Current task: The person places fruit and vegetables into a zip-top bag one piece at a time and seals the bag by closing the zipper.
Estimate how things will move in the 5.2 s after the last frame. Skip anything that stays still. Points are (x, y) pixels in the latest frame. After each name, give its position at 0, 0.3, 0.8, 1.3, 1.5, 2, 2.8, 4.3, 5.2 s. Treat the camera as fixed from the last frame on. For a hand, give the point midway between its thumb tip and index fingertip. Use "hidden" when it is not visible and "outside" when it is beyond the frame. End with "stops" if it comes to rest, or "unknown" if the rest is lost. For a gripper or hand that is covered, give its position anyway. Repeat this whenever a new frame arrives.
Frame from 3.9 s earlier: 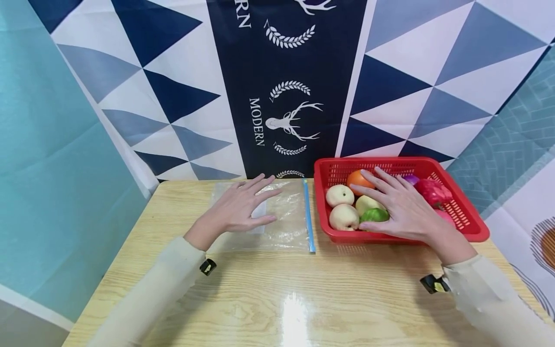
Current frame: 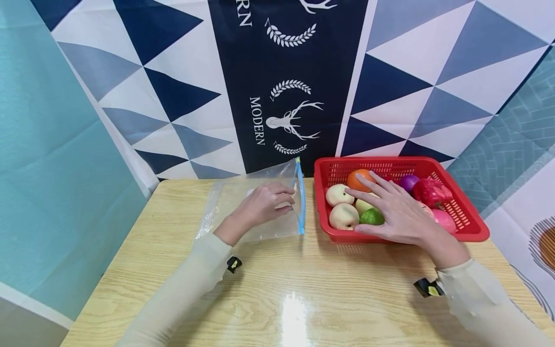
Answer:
clear zip-top bag with blue zipper: (254, 206) (256, 206) (256, 204) (262, 204) (266, 204) (273, 207) (277, 211) stops
left hand: (301, 205) (299, 201) (297, 198) (303, 199) (306, 200) (310, 201) (283, 199) (280, 193) (290, 197)
right hand: (360, 209) (355, 211) (345, 212) (333, 211) (328, 210) (328, 209) (340, 211) (340, 211) (352, 212)

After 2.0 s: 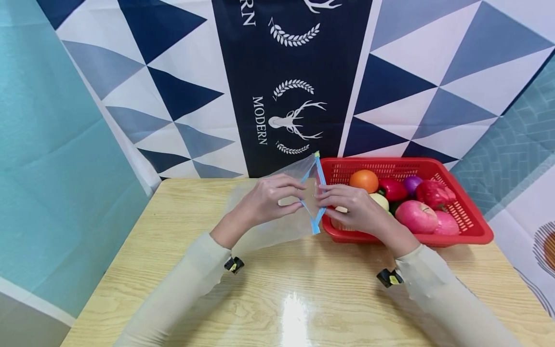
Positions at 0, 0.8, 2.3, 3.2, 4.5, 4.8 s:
left hand: (312, 201) (285, 200) (282, 193) (292, 197) (296, 200) (297, 200)
right hand: (330, 210) (342, 212) (342, 212) (355, 212) (407, 213) (410, 217)

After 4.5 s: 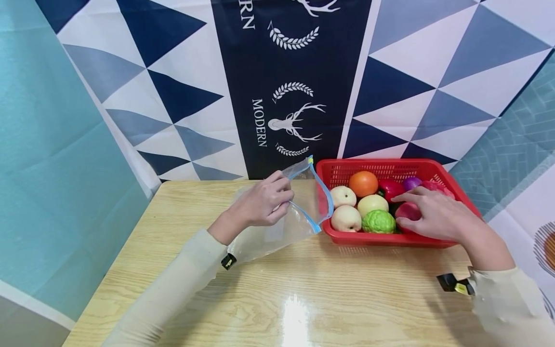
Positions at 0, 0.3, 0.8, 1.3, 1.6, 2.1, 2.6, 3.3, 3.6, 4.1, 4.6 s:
pink-red apple: (411, 216) (411, 216) (410, 216) (398, 199) (377, 190) (341, 188) (328, 201) (271, 227) stops
left hand: (296, 202) (297, 202) (296, 202) (299, 203) (303, 204) (309, 205) (309, 206) (307, 203) (305, 202) stops
right hand: (406, 214) (409, 218) (410, 215) (396, 199) (377, 187) (348, 190) (332, 206) (342, 200) (355, 194) (366, 206) (377, 226)

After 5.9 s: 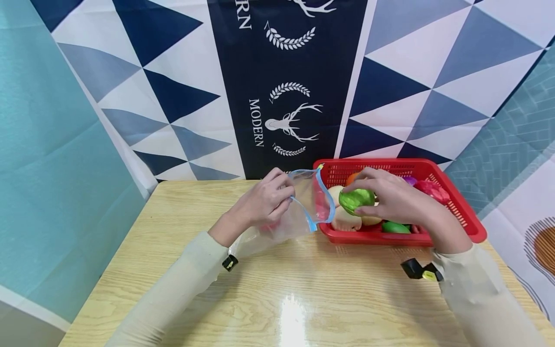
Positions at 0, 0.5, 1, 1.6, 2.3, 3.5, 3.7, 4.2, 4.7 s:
small green cabbage: (356, 200) (332, 192) (320, 203) (285, 221) stops
pale cream pear: (347, 220) (347, 220) (347, 220) (347, 220) (347, 220) (344, 218) (344, 218) (349, 214) (352, 202)
right hand: (359, 206) (340, 198) (327, 209) (339, 202) (350, 210) (352, 220) (351, 221) (353, 215) (358, 206)

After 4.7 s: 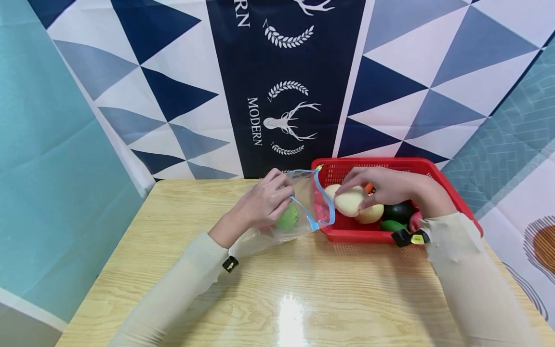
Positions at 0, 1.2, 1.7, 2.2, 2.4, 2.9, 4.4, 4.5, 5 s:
pale cream pear: (350, 200) (324, 203) (297, 216) stops
right hand: (356, 205) (332, 213) (337, 201) (347, 185) (346, 184) (341, 184) (338, 198) (339, 195) (345, 187)

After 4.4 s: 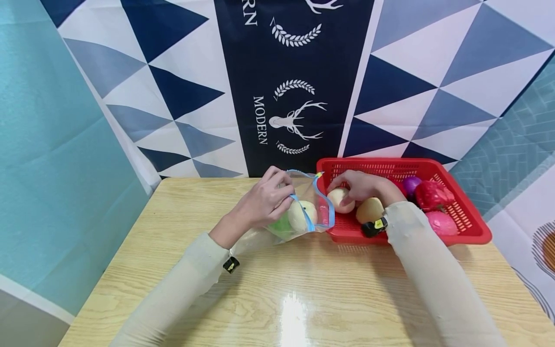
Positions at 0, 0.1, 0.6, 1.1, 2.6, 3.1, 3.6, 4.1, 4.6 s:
clear zip-top bag with blue zipper: (284, 210) (285, 210) (285, 210) (286, 210) (285, 210) (284, 210) (284, 210) (274, 198) (269, 188)
small green cabbage: (279, 223) (279, 223) (279, 223) (279, 223) (279, 223) (279, 223) (279, 223) (266, 228) (253, 232)
pale cream pear: (302, 216) (302, 216) (302, 216) (302, 216) (302, 216) (302, 216) (302, 216) (283, 208) (268, 210)
pale cream pear: (341, 200) (342, 197) (346, 189) (347, 184) (298, 189) (288, 190) (277, 192) (267, 193) (265, 188)
left hand: (300, 198) (300, 197) (301, 198) (302, 198) (298, 197) (298, 197) (298, 198) (278, 173) (264, 153)
right hand: (343, 198) (344, 196) (350, 187) (353, 181) (319, 193) (329, 187) (329, 203) (326, 174) (320, 143)

